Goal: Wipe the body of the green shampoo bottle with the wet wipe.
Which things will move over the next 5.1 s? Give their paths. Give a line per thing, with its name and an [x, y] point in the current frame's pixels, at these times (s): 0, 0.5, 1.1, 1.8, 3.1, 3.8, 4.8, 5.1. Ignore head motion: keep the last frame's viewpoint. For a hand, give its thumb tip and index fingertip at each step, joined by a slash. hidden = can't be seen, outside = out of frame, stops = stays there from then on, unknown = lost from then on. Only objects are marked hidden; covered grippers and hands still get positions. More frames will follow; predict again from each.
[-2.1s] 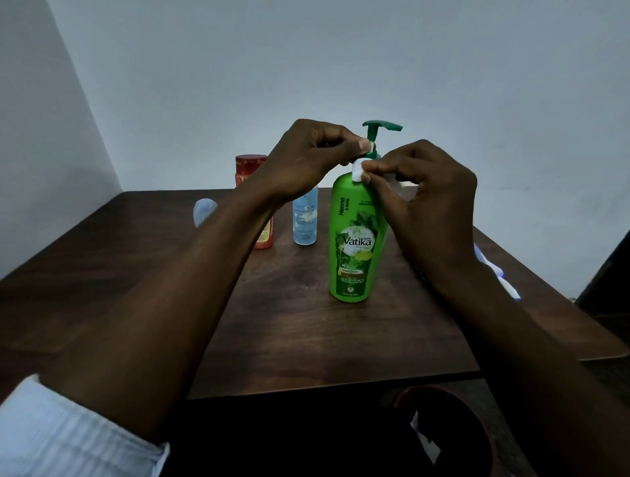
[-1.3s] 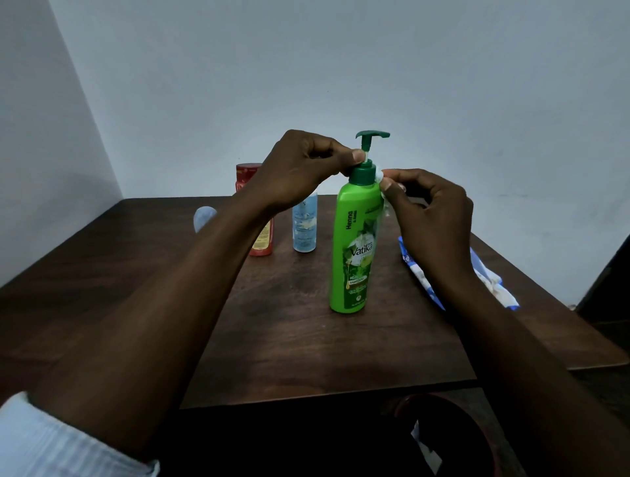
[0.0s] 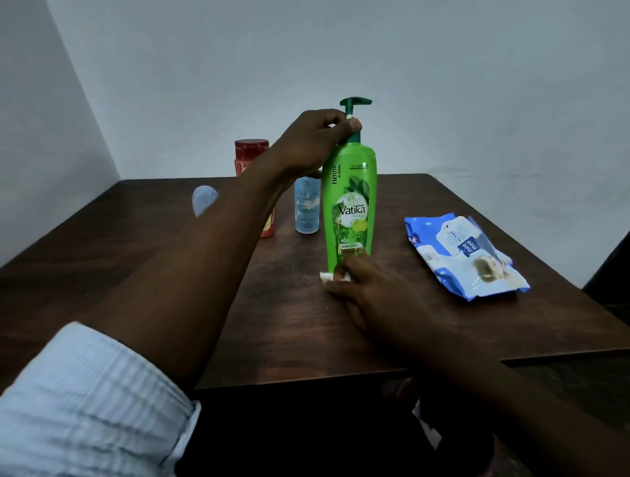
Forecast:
green shampoo pump bottle: [349, 212] [329, 209] [304, 194] [290, 190] [295, 206] [309, 234] [311, 241] [312, 240]
white wet wipe: [330, 278] [353, 261] [384, 193] [332, 211] [356, 196] [324, 188] [314, 155] [293, 145]
left hand: [358, 118]/[351, 135] [301, 131]/[315, 137] [230, 159]/[255, 162] [237, 188]/[252, 176] [220, 148]/[255, 167] [275, 130]/[300, 137] [343, 223]/[300, 183] [340, 223]/[298, 181]
right hand: [340, 294]/[330, 286] [361, 268]/[357, 258] [394, 199]/[402, 180] [359, 226]/[343, 213] [376, 211]/[372, 192] [334, 206]/[335, 186] [333, 162]/[325, 143] [309, 145]/[305, 132]

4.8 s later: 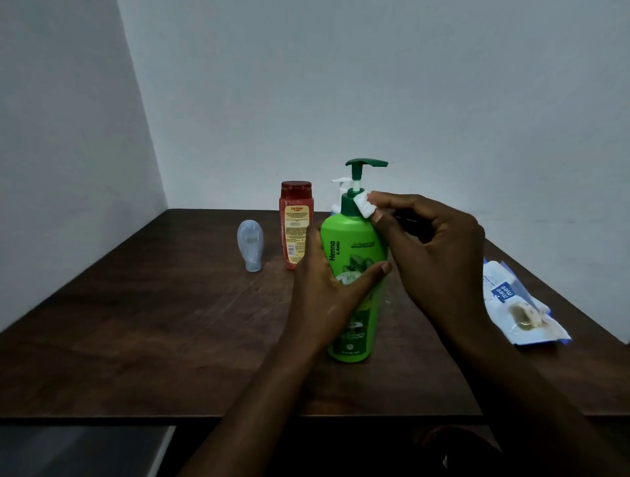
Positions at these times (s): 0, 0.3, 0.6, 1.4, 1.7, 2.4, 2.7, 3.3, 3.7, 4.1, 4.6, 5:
green shampoo pump bottle: [354, 279] [356, 279] [360, 281] [358, 284] [361, 280] [357, 281] [356, 282] [357, 281] [356, 280] [357, 282] [361, 290] [360, 291]
white wet wipe: [365, 204] [348, 196] [374, 191] [359, 195] [375, 189] [390, 199] [392, 140] [411, 181] [377, 168] [376, 171] [465, 164] [393, 174]
left hand: [386, 264]/[346, 225] [383, 264]/[345, 224] [389, 264]/[349, 224] [385, 273]/[349, 229] [392, 263]/[349, 222] [388, 269]/[349, 227] [382, 276]/[352, 233] [386, 276]/[353, 232] [385, 276]/[351, 230] [384, 282]/[352, 235] [383, 301]/[353, 249] [386, 303]/[357, 249]
right hand: [382, 210]/[376, 195] [362, 196]/[360, 185] [363, 196]/[388, 182] [370, 192]/[348, 169] [357, 196]/[364, 168] [398, 187]/[387, 178] [404, 118]/[394, 108] [408, 186]/[405, 160] [367, 155]/[354, 151] [363, 163]/[352, 161] [468, 147]/[452, 129] [370, 181]/[350, 172]

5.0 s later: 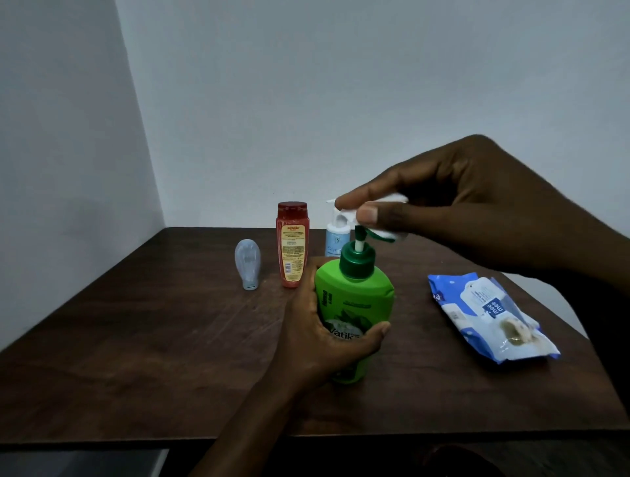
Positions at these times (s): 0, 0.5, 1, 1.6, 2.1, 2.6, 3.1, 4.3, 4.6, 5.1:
green shampoo pump bottle: [353, 313] [356, 312] [354, 310] [356, 308] [356, 305] [347, 301] [347, 299] [324, 273] [320, 277] [303, 271]
white wet wipe: [380, 208] [373, 201] [356, 215] [356, 206] [378, 208] [375, 227] [398, 276] [343, 287] [374, 292] [356, 312]
left hand: [379, 324]/[350, 272] [381, 320]/[351, 268] [379, 316]/[346, 265] [381, 311]/[347, 260] [377, 307]/[346, 258] [376, 297]/[347, 257] [354, 284]/[348, 260] [296, 250]/[324, 258] [290, 249]/[313, 254] [290, 220]/[294, 233]
right hand: [359, 215]/[341, 206] [388, 191]/[368, 186] [387, 247]/[353, 213] [346, 229]/[362, 179] [386, 229]/[383, 202] [378, 234]/[383, 225] [400, 285]/[404, 268] [349, 312]/[354, 283] [383, 311]/[383, 292] [370, 325]/[364, 305]

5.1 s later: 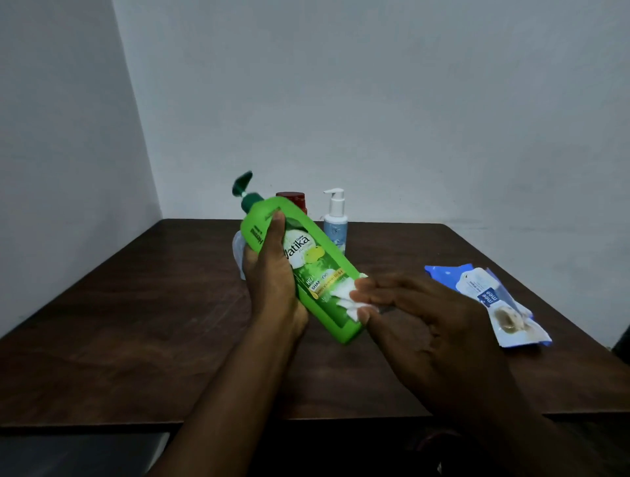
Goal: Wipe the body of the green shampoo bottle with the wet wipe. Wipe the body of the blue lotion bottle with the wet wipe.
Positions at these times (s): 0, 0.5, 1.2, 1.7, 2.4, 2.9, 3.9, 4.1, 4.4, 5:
green shampoo pump bottle: [300, 260] [331, 268] [325, 274] [351, 267] [391, 253] [388, 234] [384, 228] stops
white wet wipe: [351, 297] [343, 217] [319, 313] [375, 298] [410, 279] [403, 254] [405, 248] [409, 250] [392, 262] [388, 269]
light blue lotion pump bottle: [335, 234] [335, 234] [335, 234] [335, 234] [335, 234] [335, 234] [335, 234] [335, 234] [335, 234] [359, 233]
left hand: [287, 208]/[291, 222] [288, 207]/[325, 222] [290, 213]/[322, 227] [322, 217]/[346, 224] [372, 209]/[388, 209] [369, 193]/[382, 193] [374, 175]/[376, 169] [364, 160]/[365, 153] [352, 205]/[347, 179] [344, 205]/[344, 191]
right hand: [366, 310]/[360, 290] [353, 226]/[353, 212] [331, 322]/[320, 309] [369, 301]/[379, 262] [404, 274]/[408, 254] [399, 251]/[404, 236] [401, 245]/[412, 228] [405, 247]/[417, 232] [386, 260]/[394, 245] [382, 268]/[387, 253]

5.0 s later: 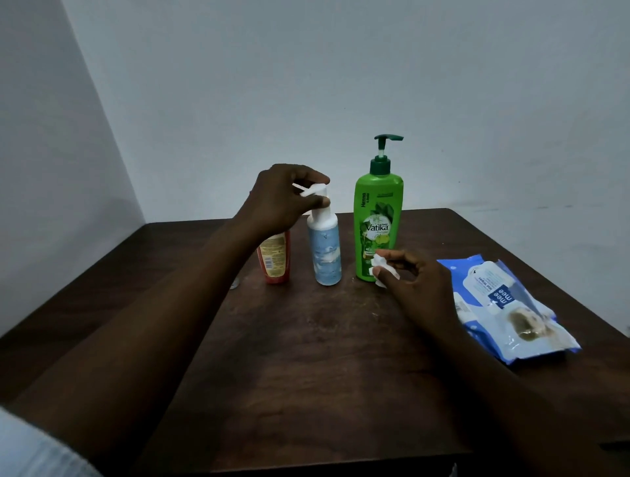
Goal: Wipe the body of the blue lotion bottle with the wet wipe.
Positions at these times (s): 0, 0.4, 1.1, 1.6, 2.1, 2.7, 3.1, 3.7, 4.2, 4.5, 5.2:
white wet wipe: [383, 269] [346, 264] [317, 273] [309, 292] [325, 363] [294, 274] [296, 332] [309, 357] [301, 282] [294, 271] [318, 349]
light blue lotion pump bottle: [325, 244] [299, 314] [293, 314] [284, 322] [281, 323] [272, 327] [263, 330] [262, 333] [268, 335] [266, 337] [276, 331]
left hand: [326, 199]/[326, 182] [294, 231]/[300, 215] [309, 251]/[308, 213] [304, 252]/[306, 221] [299, 248]/[307, 222] [299, 253]/[302, 226] [302, 253]/[299, 226] [291, 246]/[299, 225] [296, 253]/[296, 224] [295, 254]/[294, 226] [301, 254]/[296, 228]
right hand: [376, 269]/[380, 251] [351, 274]/[352, 246] [330, 279]/[315, 261] [322, 303]/[308, 285] [340, 373]/[325, 359] [306, 281]/[296, 267] [307, 347]/[297, 327] [325, 380]/[310, 360] [311, 291]/[300, 276] [305, 269]/[297, 258] [331, 368]/[314, 352]

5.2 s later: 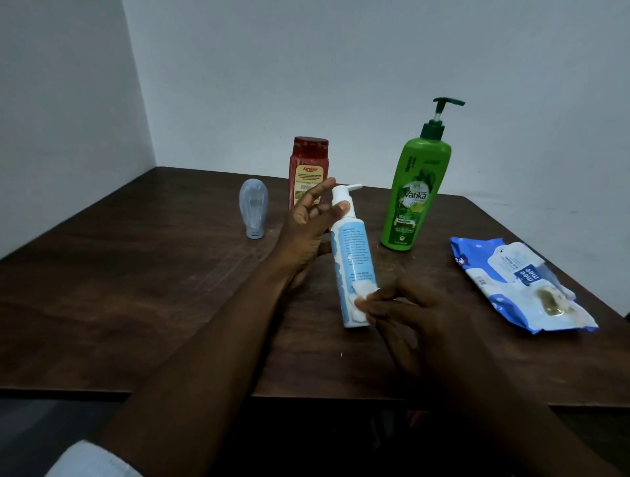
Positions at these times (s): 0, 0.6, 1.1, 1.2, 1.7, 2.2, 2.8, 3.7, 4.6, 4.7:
white wet wipe: [363, 298] [359, 231] [351, 250] [352, 265] [362, 314] [367, 293] [350, 226] [365, 305] [348, 225] [347, 233]
right hand: [374, 317]/[360, 300] [364, 231]/[358, 207] [363, 256]/[348, 244] [367, 270]/[350, 259] [379, 315]/[358, 302] [377, 295]/[365, 285] [361, 228]/[353, 217] [380, 312]/[366, 295] [360, 228]/[350, 218] [360, 238]/[350, 227]

